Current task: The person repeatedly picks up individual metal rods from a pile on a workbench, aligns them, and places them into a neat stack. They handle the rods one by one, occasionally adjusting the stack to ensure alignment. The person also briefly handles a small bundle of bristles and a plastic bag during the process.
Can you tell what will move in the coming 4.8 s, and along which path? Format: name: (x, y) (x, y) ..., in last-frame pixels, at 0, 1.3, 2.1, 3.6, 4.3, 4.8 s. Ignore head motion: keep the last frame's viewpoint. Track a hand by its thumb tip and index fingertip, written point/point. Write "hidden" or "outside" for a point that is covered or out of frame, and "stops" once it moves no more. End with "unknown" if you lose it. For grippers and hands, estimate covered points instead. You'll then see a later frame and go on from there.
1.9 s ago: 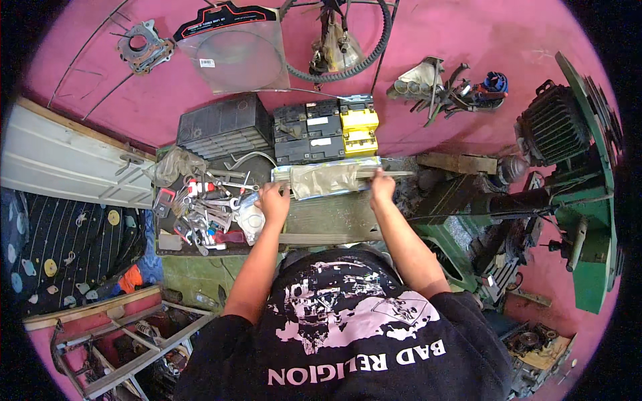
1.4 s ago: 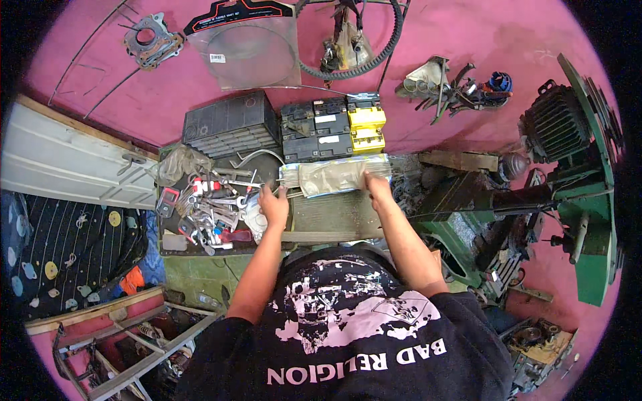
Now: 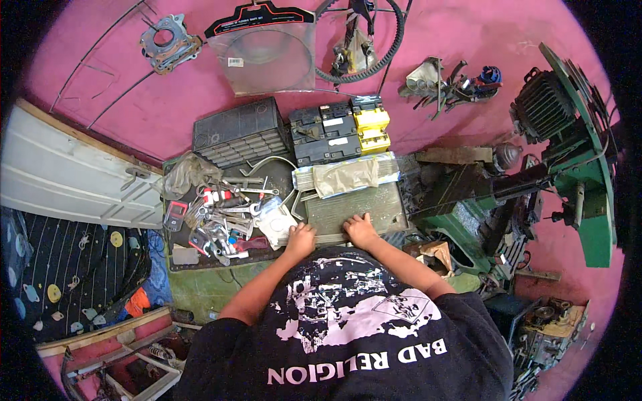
small bunch of metal rods: (331, 238) (330, 232) (333, 231) (353, 207) (436, 176) (377, 175)
left hand: (315, 240)/(313, 236) (313, 236)/(311, 233) (317, 236)/(314, 231) (347, 214)/(349, 210) (309, 196)/(302, 190) (316, 189)/(310, 186)
right hand: (345, 234)/(349, 228) (348, 231)/(347, 227) (349, 232)/(350, 228) (360, 211)/(358, 202) (466, 170)/(460, 169) (394, 166)/(388, 172)

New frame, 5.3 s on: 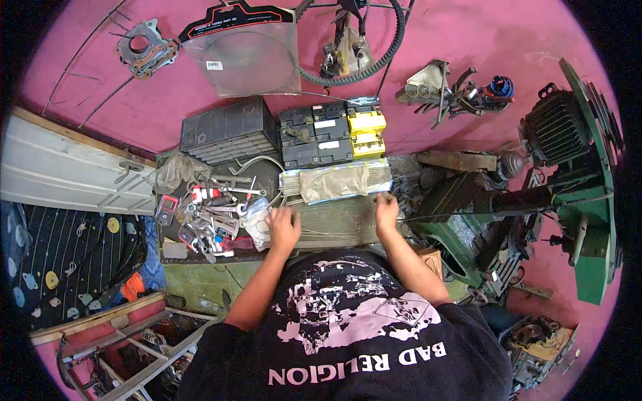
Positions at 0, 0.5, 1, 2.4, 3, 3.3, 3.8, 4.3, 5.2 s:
small bunch of metal rods: hidden (321, 233) (320, 234) (321, 234) (321, 235) (321, 236) (335, 217) (351, 197) (410, 176)
left hand: (299, 215)/(296, 211) (304, 231)/(305, 227) (300, 235)/(299, 233) (300, 237)/(299, 237) (299, 238)/(300, 237) (299, 238)/(301, 237) (308, 232)/(305, 227) (343, 211)/(342, 206) (303, 195)/(295, 190)
right hand: (378, 194)/(377, 196) (340, 235)/(340, 228) (340, 235)/(340, 231) (341, 236)/(342, 232) (342, 236)/(342, 235) (340, 234)/(340, 233) (362, 209)/(362, 205) (356, 202)/(353, 196) (432, 172)/(428, 175)

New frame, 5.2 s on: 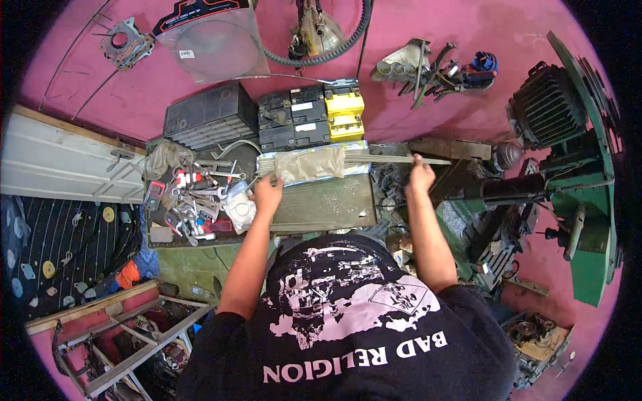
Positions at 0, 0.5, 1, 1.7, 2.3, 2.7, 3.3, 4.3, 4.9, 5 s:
small bunch of metal rods: (391, 159) (337, 160) hidden hidden hidden hidden hidden hidden hidden hidden
small bunch of metal rods: hidden hidden (297, 225) (299, 223) (299, 224) (300, 224) (302, 224) (336, 192) (388, 160) (379, 161)
left hand: (281, 179)/(274, 174) (278, 184)/(273, 180) (282, 226)/(281, 221) (278, 224)/(278, 224) (281, 228)/(280, 223) (283, 229)/(281, 224) (285, 230)/(285, 225) (321, 204)/(319, 200) (283, 181)/(275, 174) (285, 180)/(278, 173)
right hand: (415, 155)/(411, 158) (344, 156)/(343, 163) (313, 219)/(313, 212) (318, 225)/(318, 221) (317, 227)/(319, 222) (317, 225)/(318, 220) (320, 226)/(321, 220) (340, 193)/(340, 190) (413, 155)/(407, 157) (402, 154)/(397, 157)

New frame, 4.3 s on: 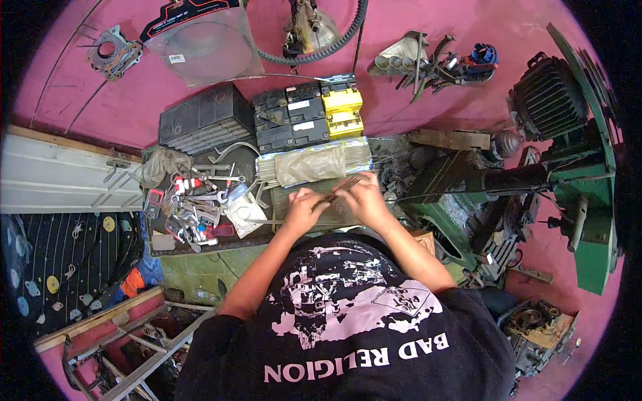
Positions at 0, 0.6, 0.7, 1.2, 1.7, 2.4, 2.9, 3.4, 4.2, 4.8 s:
small bunch of metal rods: (338, 190) (389, 155) (380, 156) (375, 160) (383, 158) (376, 160) (329, 162) hidden hidden hidden
small bunch of metal rods: (279, 223) (279, 223) (279, 223) (279, 223) (279, 223) (279, 223) (279, 223) (279, 228) (271, 234) (267, 235)
left hand: (324, 203)/(321, 199) (283, 182)/(275, 174) (286, 180)/(278, 173) (284, 176)/(280, 175) (281, 173)/(277, 173) (319, 165)/(325, 162) (317, 164)/(320, 158) (281, 223)/(280, 221) stops
right hand: (343, 192)/(343, 189) (414, 149)/(408, 151) (403, 148)/(398, 151) (400, 153)/(400, 165) (403, 151)/(405, 161) (394, 149)/(397, 161) (329, 157)/(333, 164) (314, 221)/(315, 213) (318, 222)/(318, 217) (327, 220)/(329, 217)

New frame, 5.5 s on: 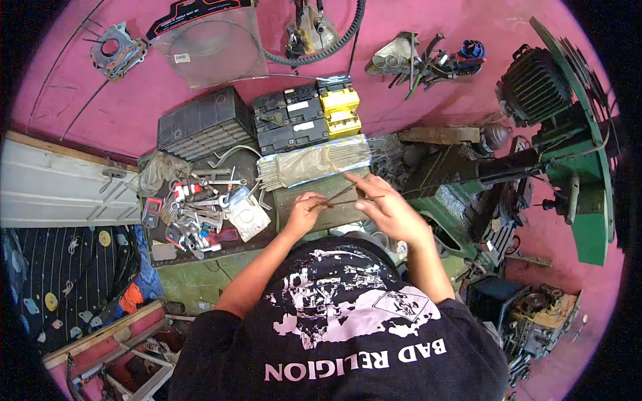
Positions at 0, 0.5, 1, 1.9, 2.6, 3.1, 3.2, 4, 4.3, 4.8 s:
large bundle of metal rods in a translucent sleeve: (312, 163) (312, 163) (312, 163) (313, 165) (311, 168) (315, 193) (315, 195) (333, 202) (331, 202) (314, 216)
small bunch of metal rods: (340, 196) (347, 190) (383, 153) hidden hidden hidden hidden hidden hidden hidden
left hand: (324, 207)/(326, 204) (326, 204)/(324, 196) (287, 184)/(280, 183) (269, 188)/(267, 162) (269, 187)/(267, 175) (270, 211)/(268, 203) (271, 214)/(269, 207) (325, 210)/(322, 205) (328, 211)/(324, 203) (325, 213)/(319, 199)
right hand: (356, 212)/(349, 174) (359, 186)/(359, 184) (402, 147)/(400, 152) (361, 169)/(353, 142) (359, 162)/(350, 150) (367, 181)/(361, 170) (367, 184)/(361, 173) (371, 200)/(369, 191) (357, 219)/(337, 190) (296, 232)/(292, 219)

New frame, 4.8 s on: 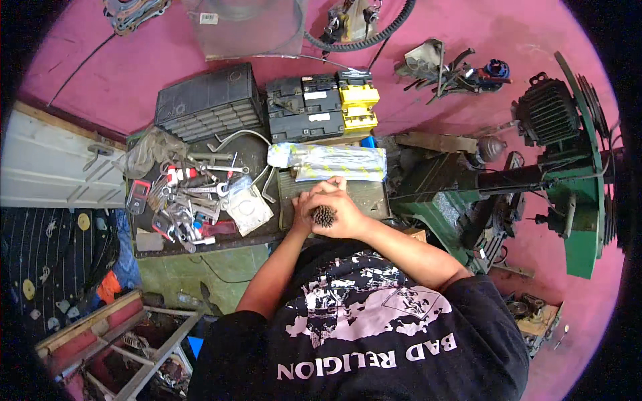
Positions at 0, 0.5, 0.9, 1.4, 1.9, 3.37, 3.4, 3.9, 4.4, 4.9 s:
large bundle of metal rods in a translucent sleeve: (323, 213) (325, 214) (317, 215) (329, 228) (361, 227) (322, 224) (320, 224) (323, 222) (330, 224) (351, 191)
left hand: (327, 211)/(323, 195) (327, 206)/(321, 197) (313, 204)/(316, 200) (328, 210)/(319, 203) (338, 215)/(335, 208) (331, 205)/(326, 201) (330, 205)/(326, 202) (318, 208)/(313, 208) (336, 206)/(326, 206) (330, 204)/(325, 199)
right hand: (312, 229)/(309, 216) (315, 227)/(313, 210) (348, 159)/(348, 146) (345, 147)/(345, 144) (341, 146)/(342, 135) (311, 237)/(318, 223) (310, 237)/(316, 223) (317, 236)/(315, 227) (317, 233)/(328, 228) (385, 197)/(389, 164)

